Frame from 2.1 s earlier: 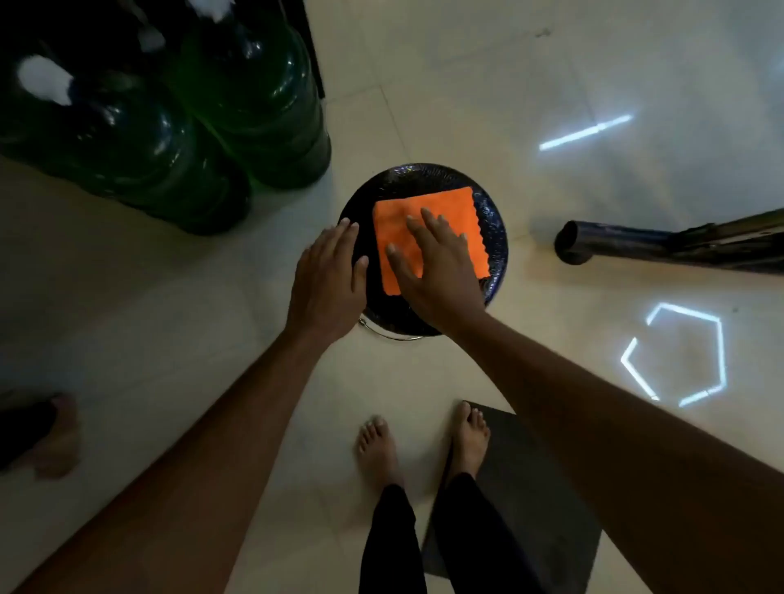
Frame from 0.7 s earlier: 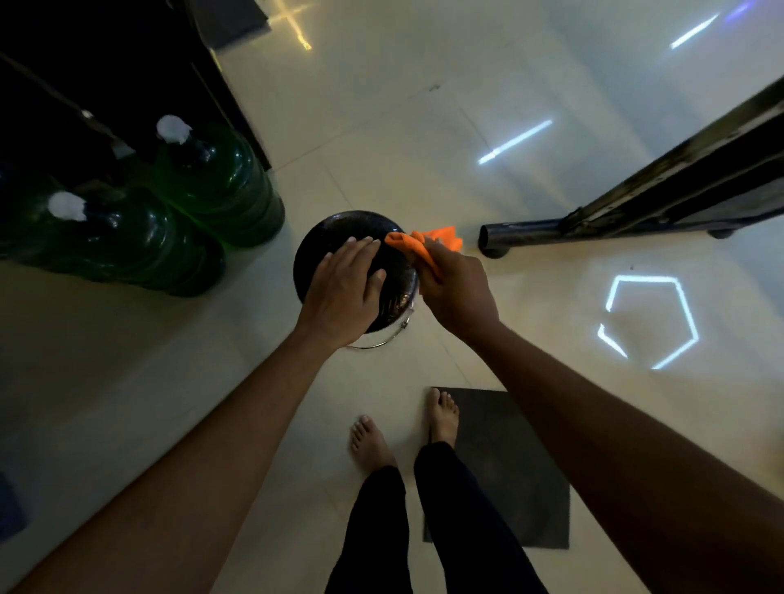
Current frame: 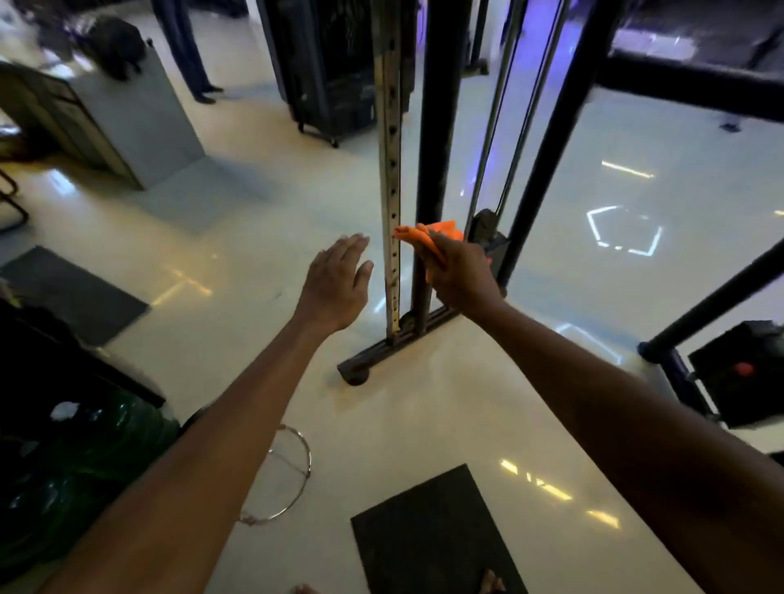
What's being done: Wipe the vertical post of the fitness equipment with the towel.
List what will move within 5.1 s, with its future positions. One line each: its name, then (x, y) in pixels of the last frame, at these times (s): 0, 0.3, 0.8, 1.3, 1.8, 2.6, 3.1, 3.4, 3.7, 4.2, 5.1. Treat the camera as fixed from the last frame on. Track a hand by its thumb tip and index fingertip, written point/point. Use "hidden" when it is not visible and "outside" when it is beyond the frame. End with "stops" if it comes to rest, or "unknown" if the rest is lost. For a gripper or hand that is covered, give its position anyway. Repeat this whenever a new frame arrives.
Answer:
orange towel: (430, 239) (608, 37) outside outside outside outside outside outside outside outside outside
left hand: (368, 264)/(363, 238) (489, 75)/(476, 44) outside outside outside outside outside outside outside outside outside
right hand: (416, 243)/(419, 225) (598, 33)/(584, 42) outside outside outside outside outside outside outside outside outside

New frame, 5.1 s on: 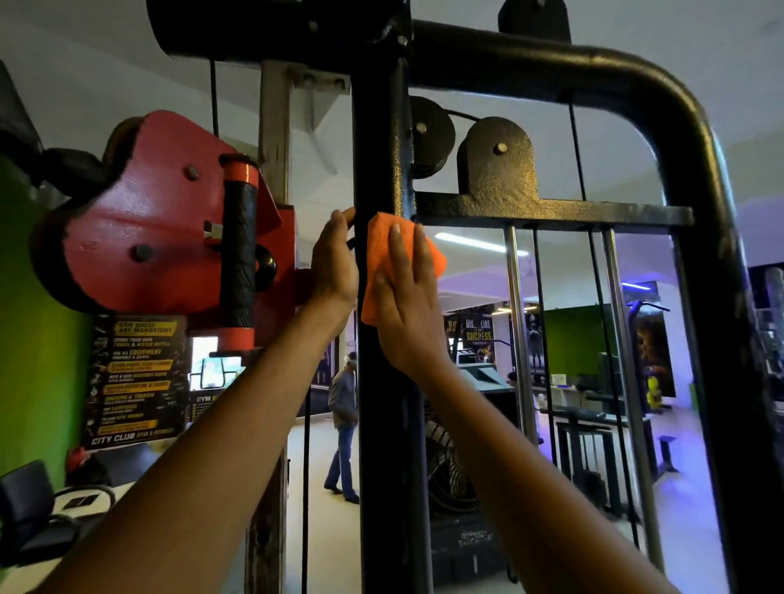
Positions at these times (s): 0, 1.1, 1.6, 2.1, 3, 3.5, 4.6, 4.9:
orange towel: (399, 263) (394, 344) (389, 374) (389, 385) (398, 402) (400, 450) (406, 507) (415, 528)
left hand: (335, 214)/(362, 210) (296, 255)/(356, 251) (358, 277)/(364, 263) (365, 294)/(356, 266) (363, 320)/(359, 289) (377, 356)/(354, 316) (375, 396)/(358, 364) (372, 414)/(363, 379)
right hand: (383, 275)/(399, 224) (364, 353)/(390, 304) (362, 376)/(387, 324) (366, 383)/(387, 329) (371, 405)/(399, 354) (371, 453)/(400, 402) (376, 523)/(411, 466) (376, 525)/(413, 471)

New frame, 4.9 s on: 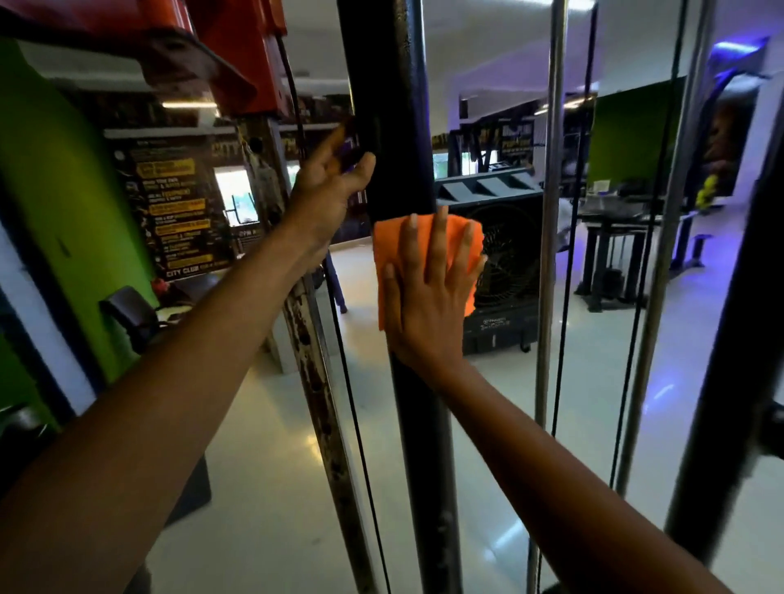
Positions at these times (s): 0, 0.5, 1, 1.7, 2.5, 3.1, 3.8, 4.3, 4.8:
orange towel: (426, 268) (415, 271) (412, 298) (412, 321) (422, 396) (423, 403) (422, 393) (423, 413) (419, 446)
left hand: (376, 163)/(363, 129) (375, 189)/(366, 155) (379, 218)/(369, 184) (381, 244)/(375, 215) (386, 279)/(378, 246) (390, 315)/(383, 285) (392, 333)/(385, 304) (394, 353)/(391, 329) (397, 370)/(391, 343)
right hand: (390, 268)/(423, 220) (387, 272)/(421, 224) (389, 298)/(424, 256) (391, 323)/(425, 283) (397, 399)/(428, 359) (395, 406)/(435, 365) (400, 396)/(435, 361) (402, 414)/(442, 376) (399, 447)/(432, 413)

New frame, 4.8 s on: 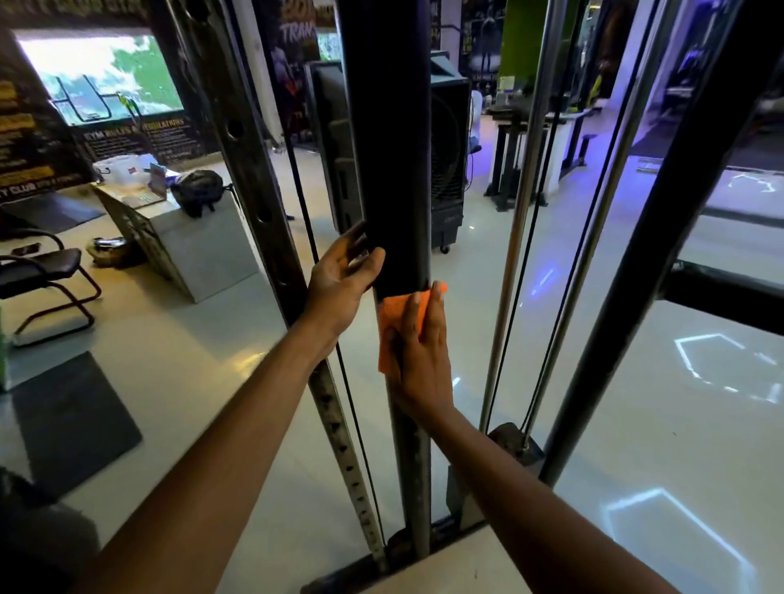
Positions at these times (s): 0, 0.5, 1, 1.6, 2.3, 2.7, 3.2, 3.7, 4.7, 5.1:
orange towel: (409, 326) (410, 338) (416, 340) (423, 422) (420, 441) (421, 473) (421, 474) (421, 485) (418, 504) (418, 505)
left hand: (381, 248)/(368, 219) (381, 261)/(373, 235) (383, 287)/(377, 265) (389, 356)/(385, 333) (397, 418)/(395, 391) (398, 432)/(395, 406) (396, 450)/(400, 432) (403, 454)/(393, 428) (403, 485)/(398, 464) (404, 492)/(399, 470)
right hand: (384, 333)/(424, 289) (389, 344)/(428, 301) (392, 345)/(433, 305) (399, 426)/(426, 397) (406, 443)/(428, 413) (407, 470)/(431, 451) (406, 475)/(426, 452) (408, 485)/(429, 465) (412, 507)/(431, 484) (413, 507)/(432, 488)

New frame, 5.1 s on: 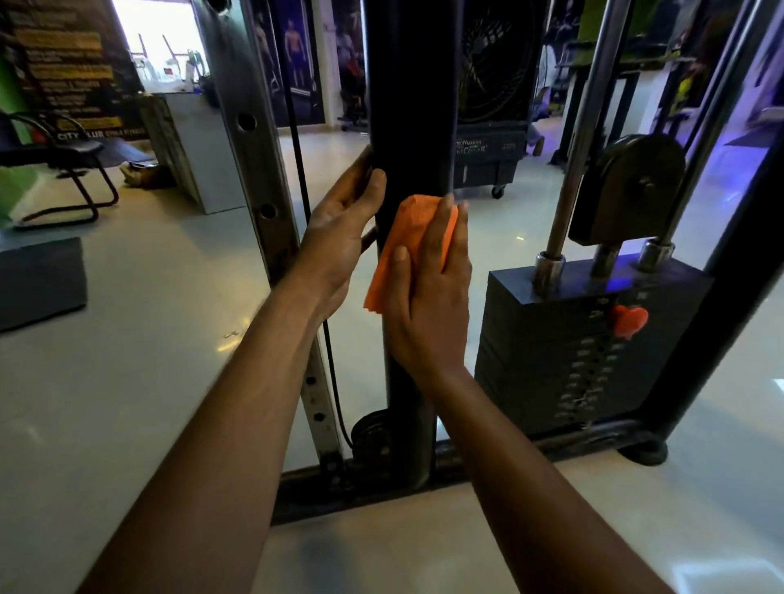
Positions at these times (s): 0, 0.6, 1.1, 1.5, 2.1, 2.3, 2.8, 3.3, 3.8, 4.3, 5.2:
orange towel: (413, 250) (414, 342) (417, 356) (417, 385) (413, 388) (413, 401) (415, 438) (417, 455) (420, 469) (420, 470) (425, 477)
left hand: (381, 177)/(378, 150) (381, 220)/(380, 192) (383, 243)/(385, 216) (383, 288)/(386, 260) (389, 328)/(388, 300) (389, 339)/(388, 313) (389, 370)/(388, 345) (391, 391)/(389, 367) (386, 412)/(385, 388) (384, 440)/(382, 398) (390, 456)/(381, 403)
right hand: (400, 252)/(455, 206) (392, 342)/(435, 302) (392, 359)/(434, 317) (398, 385)/(434, 346) (403, 384)/(443, 347) (398, 403)/(433, 368) (399, 443)/(428, 407) (403, 460)/(431, 426) (406, 474)/(429, 441) (406, 478)/(430, 441) (411, 486)/(442, 445)

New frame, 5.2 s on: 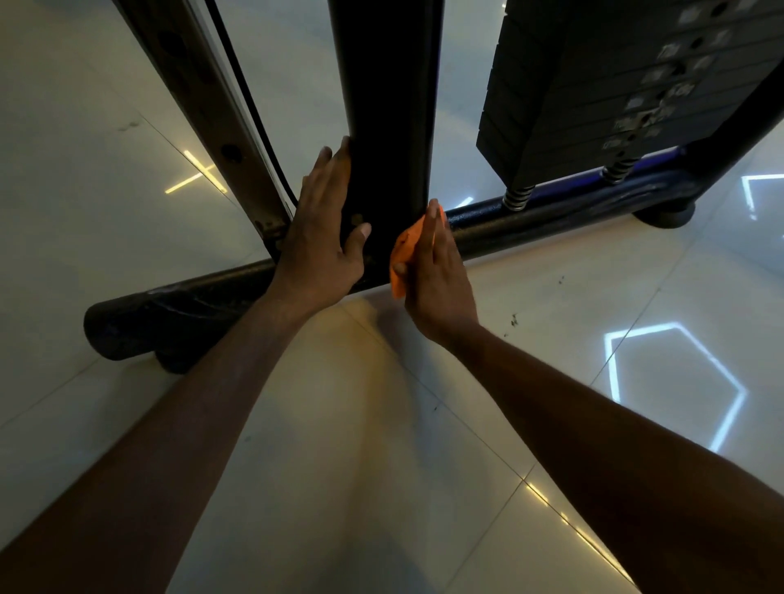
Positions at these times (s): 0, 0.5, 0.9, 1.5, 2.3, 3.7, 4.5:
orange towel: (415, 251) (411, 245) (409, 249) (389, 223) (348, 272) (339, 273) (228, 301)
left hand: (365, 224)/(342, 141) (360, 223)/(340, 144) (322, 249)/(324, 199) (269, 250)/(225, 216) (274, 290)/(257, 263) (272, 296)/(265, 260) (185, 322)/(173, 291)
right hand: (397, 263)/(436, 209) (396, 246)/(436, 206) (410, 257)/(439, 222) (336, 231)/(374, 187) (326, 303)/(344, 255) (314, 287)/(325, 241) (227, 327)/(214, 289)

